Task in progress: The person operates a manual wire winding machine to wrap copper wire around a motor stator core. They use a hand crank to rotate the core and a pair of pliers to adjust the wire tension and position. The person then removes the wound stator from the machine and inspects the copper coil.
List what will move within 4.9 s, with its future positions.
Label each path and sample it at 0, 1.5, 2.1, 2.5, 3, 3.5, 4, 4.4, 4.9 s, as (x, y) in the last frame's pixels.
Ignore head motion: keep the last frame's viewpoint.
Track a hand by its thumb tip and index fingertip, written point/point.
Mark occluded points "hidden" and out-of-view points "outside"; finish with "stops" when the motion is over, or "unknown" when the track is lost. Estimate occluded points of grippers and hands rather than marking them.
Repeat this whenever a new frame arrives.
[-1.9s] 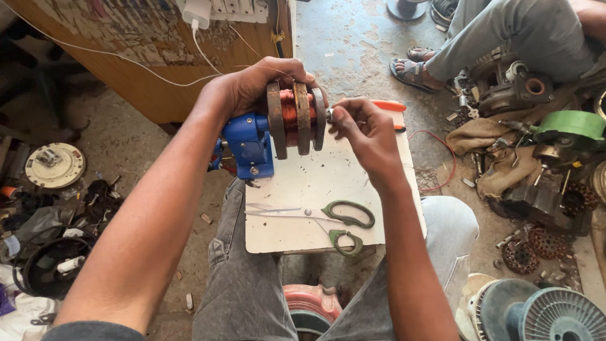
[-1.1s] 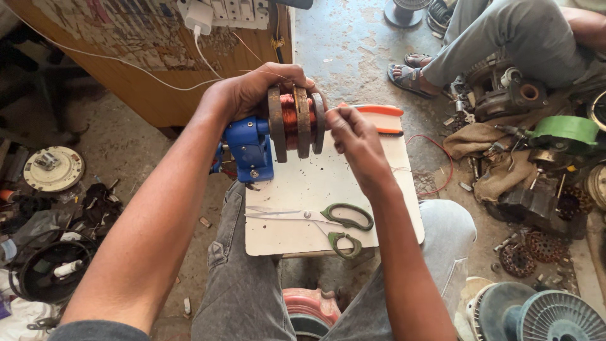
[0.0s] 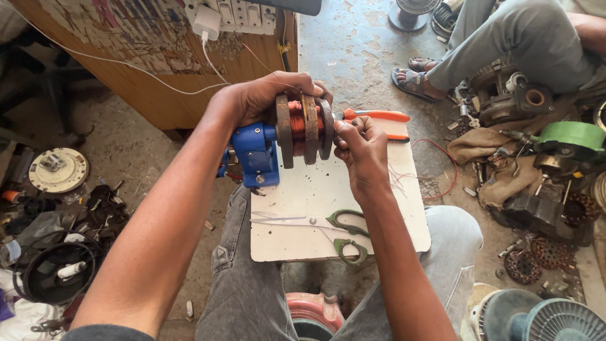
flanged metal nut: (337, 123) (338, 130) (340, 131) (335, 168) hidden hidden hidden (310, 143) (310, 143)
green-handled scissors: (324, 225) (324, 225) (324, 225) (324, 225) (303, 233) (307, 240) stops
brown oval end plate: (326, 129) (327, 131) (333, 130) (326, 132) (329, 129) (329, 132) (329, 132) (415, 124) (395, 251)
copper wire coil: (319, 122) (321, 125) (323, 124) (319, 125) (325, 126) (327, 130) (339, 158) (350, 186) (369, 233)
brown coil former plate stack: (296, 130) (298, 129) (301, 129) (297, 132) (301, 131) (302, 133) (302, 134) (382, 125) (346, 264)
left hand: (316, 89)/(325, 95) (318, 90)/(329, 98) (321, 89)/(330, 97) (317, 91)/(326, 98) (314, 91)/(324, 102) (316, 90)/(325, 102) (323, 92)/(334, 104) (418, 83)/(418, 103) (341, 190)/(361, 178)
right hand: (339, 124)/(355, 130) (332, 140)/(337, 127) (334, 144)/(336, 125) (325, 200)/(331, 170) (312, 256)/(300, 230) (298, 226)/(320, 186) (277, 156)/(333, 126) (350, 148)/(423, 120) (359, 252)/(400, 248)

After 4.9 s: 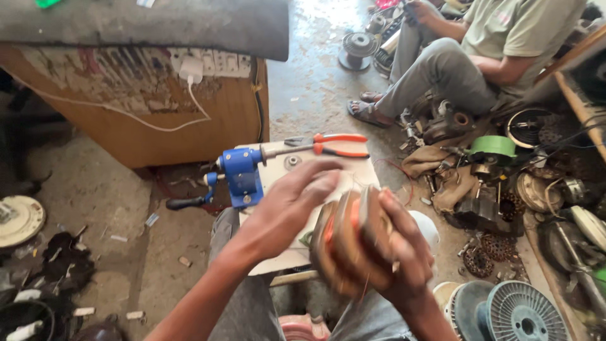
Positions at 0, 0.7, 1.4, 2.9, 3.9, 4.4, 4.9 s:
green-handled scissors: (305, 240) (305, 240) (339, 153) (325, 150) stops
brown oval end plate: (379, 227) (292, 313) (286, 305) (316, 236) (314, 192) (309, 193) (309, 194)
copper wire coil: (357, 220) hidden hidden hidden (323, 236) stops
brown coil former plate stack: (343, 244) (289, 300) (281, 293) (310, 243) (324, 238) (325, 239) (326, 243)
left hand: (334, 185)/(345, 178) (279, 320)/(263, 270) (271, 309)/(254, 268) (311, 270)/(285, 255) (304, 263)/(282, 212) (305, 263)/(285, 215) (297, 267)/(282, 214)
right hand: (350, 236)/(383, 221) (327, 279)/(324, 223) (355, 181)/(356, 138) (331, 271)/(309, 202) (319, 180)/(311, 176) (310, 206)/(306, 175) (327, 222)/(320, 207)

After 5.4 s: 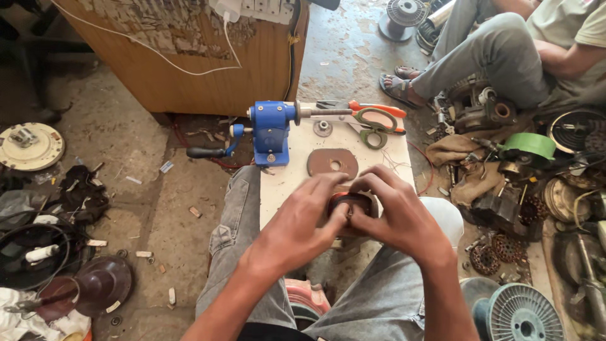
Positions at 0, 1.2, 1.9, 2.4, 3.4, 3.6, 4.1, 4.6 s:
copper wire coil: (347, 204) (352, 199) (354, 202) (358, 198) (358, 201) stops
left hand: (343, 209)/(342, 173) (338, 170)/(337, 169) (349, 205)/(345, 191) (354, 210)/(361, 180) (350, 212)/(358, 190) (349, 212)/(360, 195) (347, 213)/(362, 196) (350, 214)/(365, 189)
right hand: (352, 212)/(355, 191) (365, 205)/(367, 181) (364, 215)/(385, 201) (372, 210)/(388, 210) (367, 213)/(386, 212) stops

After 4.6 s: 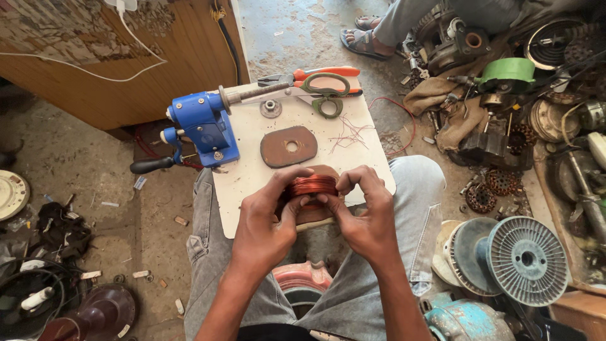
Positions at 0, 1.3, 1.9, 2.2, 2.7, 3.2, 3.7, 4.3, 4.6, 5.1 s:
copper wire coil: (312, 186) (311, 193) (312, 192) (312, 193) (312, 191) (310, 192) (311, 195) stops
small dark former core block: (312, 197) hidden hidden hidden hidden hidden hidden hidden (318, 186) (320, 186)
left hand: (299, 200)/(307, 170) (291, 208)/(303, 169) (294, 207)/(303, 169) (292, 208)/(303, 170) (299, 204)/(300, 177) (295, 204)/(294, 167) (291, 206)/(295, 170) (292, 206)/(298, 173) (291, 210)/(305, 179) (291, 210)/(303, 177)
right hand: (323, 197)/(343, 190) (327, 207)/(341, 195) (327, 206)/(344, 189) (327, 210)/(331, 172) (329, 205)/(339, 176) (326, 207)/(339, 183) (329, 208)/(340, 197) stops

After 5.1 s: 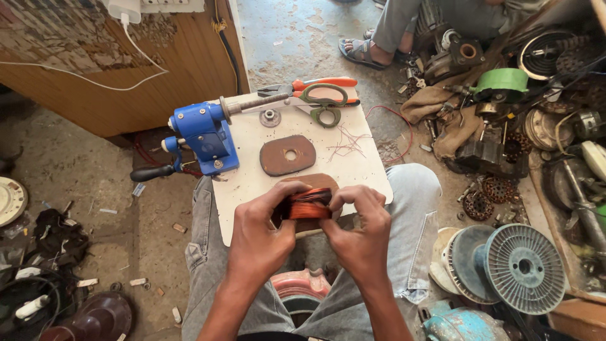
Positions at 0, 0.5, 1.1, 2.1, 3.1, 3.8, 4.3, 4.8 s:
right hand: (324, 217)/(337, 204) (326, 221)/(334, 194) (330, 219)/(333, 196) (326, 214)/(338, 193) (327, 216)/(336, 192) (325, 217)/(339, 205) (323, 212)/(331, 197) (322, 211)/(332, 186)

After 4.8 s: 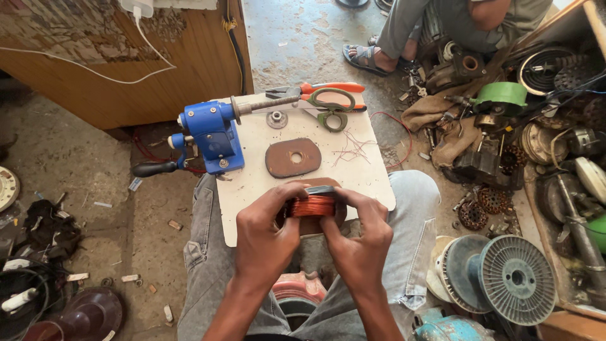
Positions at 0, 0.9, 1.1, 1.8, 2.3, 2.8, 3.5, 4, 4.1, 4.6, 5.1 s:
copper wire coil: (312, 207) (304, 212) (301, 212) (303, 210) (302, 209) (305, 207) (305, 206) (304, 206) (305, 205) (313, 207) (328, 206)
small dark former core block: (319, 191) (316, 191) (313, 191) (342, 149) (298, 151) (295, 154) stops
left hand: (293, 212)/(301, 187) (288, 212)/(301, 189) (286, 211)/(297, 191) (291, 212)/(291, 186) (291, 215)/(290, 188) (296, 215)/(294, 187) (295, 214)/(294, 184) (295, 213)/(293, 183) (298, 211)/(296, 178) (316, 193)/(324, 172) (331, 195)/(332, 191)
right hand: (327, 215)/(339, 190) (320, 227)/(338, 202) (330, 202)/(331, 179) (349, 160)/(353, 132) (305, 168)/(296, 134) (303, 171)/(292, 137) (302, 173)/(292, 139) (318, 225)/(314, 181) (323, 213)/(316, 185) (332, 204)/(328, 182) (342, 201)/(337, 190)

